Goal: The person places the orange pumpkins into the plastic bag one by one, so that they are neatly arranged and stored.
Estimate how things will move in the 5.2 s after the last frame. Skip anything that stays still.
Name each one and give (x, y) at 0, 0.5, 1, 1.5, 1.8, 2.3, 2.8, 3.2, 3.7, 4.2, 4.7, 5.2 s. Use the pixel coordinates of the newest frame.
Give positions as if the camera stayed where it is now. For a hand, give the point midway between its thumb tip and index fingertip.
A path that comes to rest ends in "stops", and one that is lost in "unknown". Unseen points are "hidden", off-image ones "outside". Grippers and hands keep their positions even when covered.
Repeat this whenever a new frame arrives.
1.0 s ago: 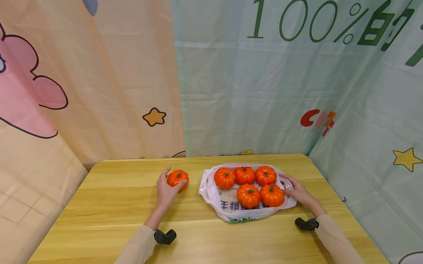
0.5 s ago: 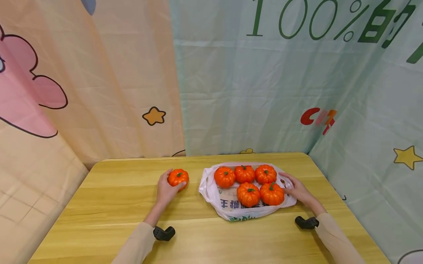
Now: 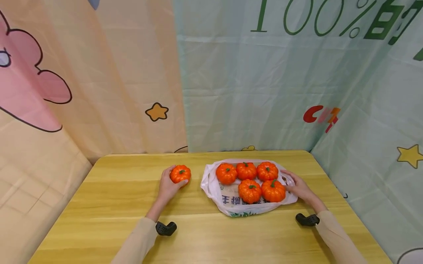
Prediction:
small orange pumpkin: (180, 175) (180, 174) (180, 175) (180, 174) (181, 175) (188, 174) (202, 173) (215, 177) (225, 184) (228, 188) (228, 191) hidden
left hand: (179, 174) (179, 173) (179, 174) (178, 174) (179, 175) (187, 172) (201, 171) (215, 175) (225, 183) (229, 188) (228, 191) unknown

